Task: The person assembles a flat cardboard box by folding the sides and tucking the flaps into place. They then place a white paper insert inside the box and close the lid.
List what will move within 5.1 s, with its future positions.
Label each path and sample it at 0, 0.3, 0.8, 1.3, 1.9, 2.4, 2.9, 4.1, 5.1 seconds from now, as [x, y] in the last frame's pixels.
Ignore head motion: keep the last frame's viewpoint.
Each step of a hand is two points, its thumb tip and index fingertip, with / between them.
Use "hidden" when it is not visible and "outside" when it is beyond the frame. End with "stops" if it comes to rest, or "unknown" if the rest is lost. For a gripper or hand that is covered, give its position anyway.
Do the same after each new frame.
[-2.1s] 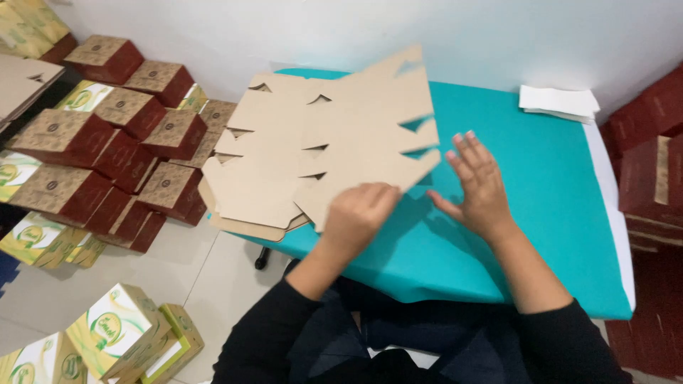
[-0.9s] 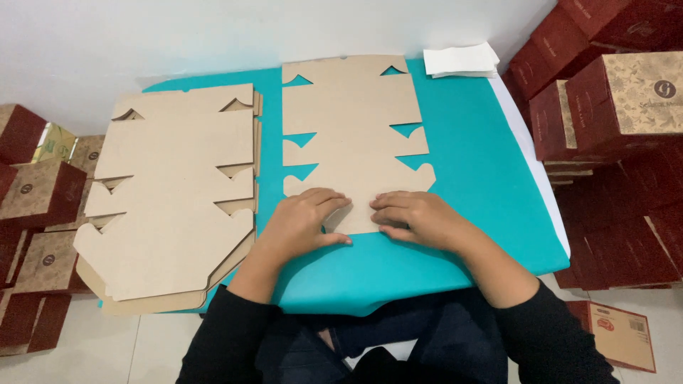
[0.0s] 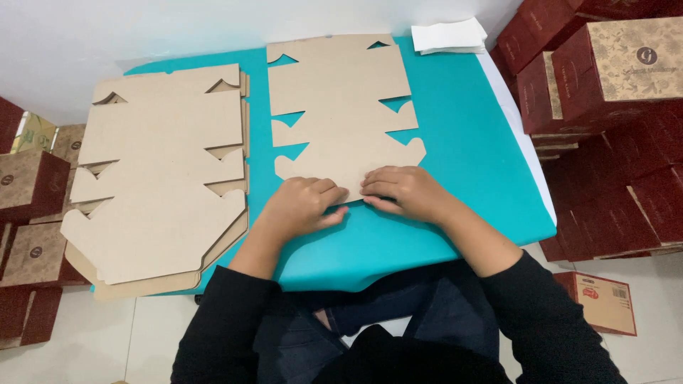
left hand: [345, 211]/[341, 196] [344, 208]/[339, 204] [333, 201]/[330, 165] [331, 205]/[326, 162] [345, 205]/[342, 197] [305, 172]/[298, 149] [306, 148]/[309, 118] [330, 177]/[318, 158] [279, 142]/[273, 130]
right hand: [365, 199]/[365, 195] [361, 201]/[368, 201] [359, 202]/[346, 199] [400, 211]/[388, 197] [395, 213]/[390, 177] [408, 146]/[405, 143] [381, 113]/[389, 97] [388, 170]/[382, 154] [399, 171]/[402, 152]

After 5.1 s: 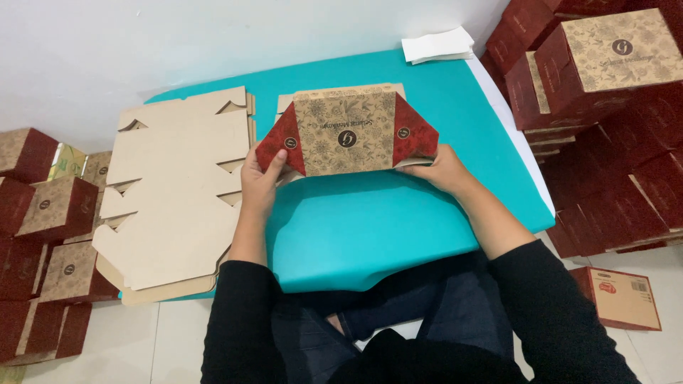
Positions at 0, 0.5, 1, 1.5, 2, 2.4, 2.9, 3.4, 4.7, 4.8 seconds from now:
red and tan die-cut cardboard box blank: [346, 130] [350, 140] [349, 135] [351, 132] [351, 134] [352, 136] [351, 137] [353, 139] [342, 113] [342, 112]
left hand: [282, 151]/[276, 141] [315, 158]/[298, 145] [324, 170]/[332, 165] [335, 181]/[328, 171] [336, 179]/[328, 172] [329, 181]/[287, 136] [318, 171]/[278, 136] [294, 153]/[283, 134] [303, 147]/[259, 120] [308, 152]/[269, 124]
right hand: [396, 172]/[397, 155] [401, 145]/[411, 138] [395, 161]/[376, 156] [349, 198]/[336, 186] [390, 182]/[381, 171] [400, 182]/[389, 169] [414, 140]/[421, 138] [401, 175]/[407, 139] [384, 91]/[401, 81] [382, 93]/[395, 84]

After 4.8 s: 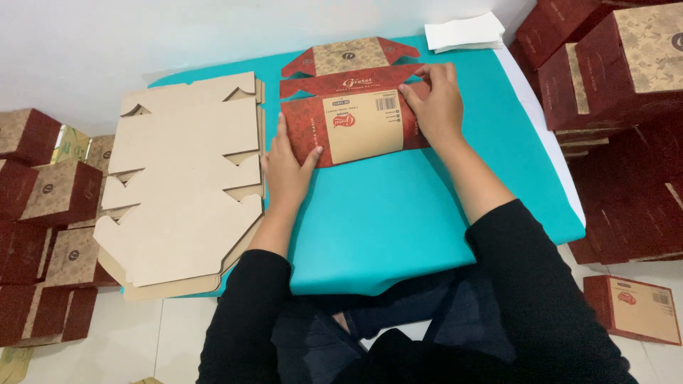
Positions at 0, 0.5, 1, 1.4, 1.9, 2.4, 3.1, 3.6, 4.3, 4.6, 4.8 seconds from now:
red and tan die-cut cardboard box blank: [357, 105] [358, 105] [358, 108] [359, 105] [363, 107] [360, 97] [370, 57] [376, 135] [390, 144] stops
left hand: [319, 147]/[279, 115] [335, 161]/[330, 147] [336, 164]/[330, 144] [337, 164]/[330, 144] [299, 109]/[280, 112] [306, 76]/[296, 81] [274, 44]/[274, 26] [254, 111]/[278, 116] [297, 151]/[275, 124] [306, 181]/[291, 125] [306, 201]/[291, 133]
right hand: [403, 85]/[417, 75] [385, 126]/[387, 108] [367, 177]/[359, 161] [430, 161]/[424, 150] [432, 126]/[437, 112] [434, 116]/[433, 107] [438, 106]/[442, 92] [434, 163]/[430, 161] [427, 151]/[438, 132] [350, 194]/[339, 158] [349, 184]/[343, 167]

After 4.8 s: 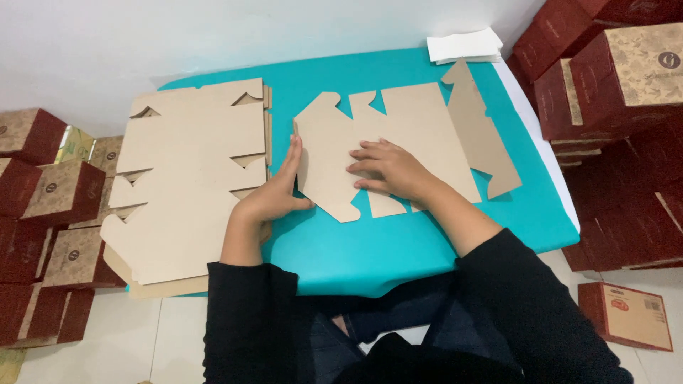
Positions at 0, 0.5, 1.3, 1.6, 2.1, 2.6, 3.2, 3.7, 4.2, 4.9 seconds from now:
red and tan die-cut cardboard box blank: [397, 144] [406, 141] [407, 140] [409, 140] [408, 140] [410, 139] [409, 138] [414, 138] stops
left hand: [313, 202]/[300, 136] [315, 187]/[307, 149] [314, 174]/[311, 169] [316, 177]/[314, 169] [311, 180]/[303, 170] [311, 181]/[302, 170] [332, 181]/[336, 171] [356, 185]/[360, 174] [365, 175]/[360, 171] [373, 184]/[372, 178]
right hand: [355, 187]/[349, 171] [358, 194]/[351, 173] [354, 169]/[360, 168] [347, 177]/[336, 171] [334, 191]/[323, 179] [345, 189]/[339, 178] [385, 177]/[376, 171] [380, 179]/[370, 176] [404, 185]/[396, 170] [401, 169]/[408, 169]

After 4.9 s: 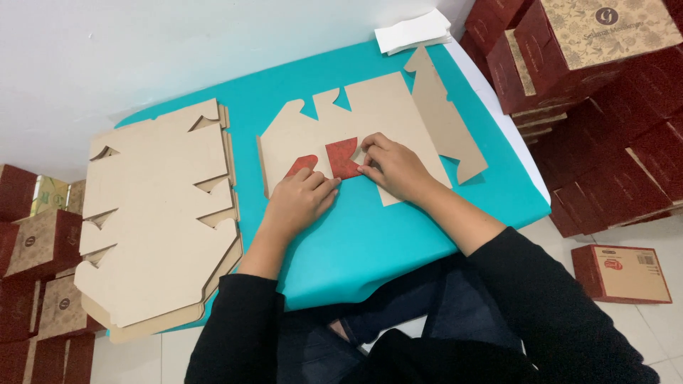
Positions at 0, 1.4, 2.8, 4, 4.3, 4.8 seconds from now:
red and tan die-cut cardboard box blank: [368, 133] [354, 142] [341, 145] stops
left hand: [335, 190]/[333, 184] [354, 191]/[356, 168] [354, 200]/[345, 181] [368, 202]/[356, 179] [378, 201]/[358, 181] [420, 186]/[414, 162]
right hand: [362, 169]/[369, 168] [415, 161]/[403, 149] [409, 154]/[420, 158] [410, 166]/[411, 165] [420, 165]/[418, 165] [472, 162]/[451, 143]

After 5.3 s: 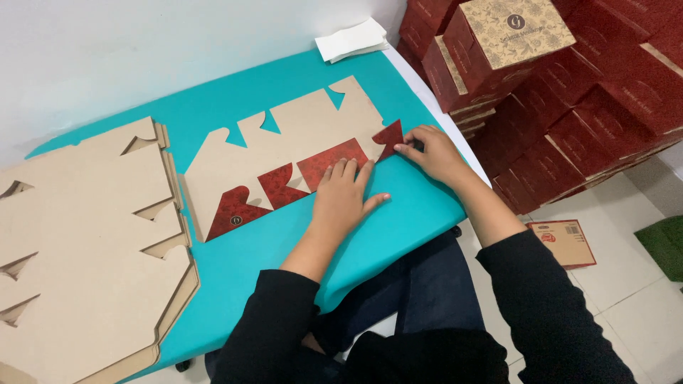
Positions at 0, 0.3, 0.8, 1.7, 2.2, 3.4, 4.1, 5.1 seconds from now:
red and tan die-cut cardboard box blank: [293, 151] [293, 151] [293, 152] [334, 179] [342, 178] [343, 173] [328, 169] [330, 173]
left hand: [388, 195]/[370, 162] [390, 191]/[372, 164] [389, 188]/[373, 165] [411, 276]/[385, 228] [410, 276]/[392, 252] [241, 254]/[237, 208] [256, 231]/[258, 227] [247, 225]/[232, 211]
right hand: [398, 149]/[403, 146] [395, 150]/[405, 147] [405, 159]/[394, 152] [426, 150]/[415, 152] [383, 204]/[391, 176] [298, 207]/[329, 175] [280, 226]/[266, 212] [267, 217]/[265, 208]

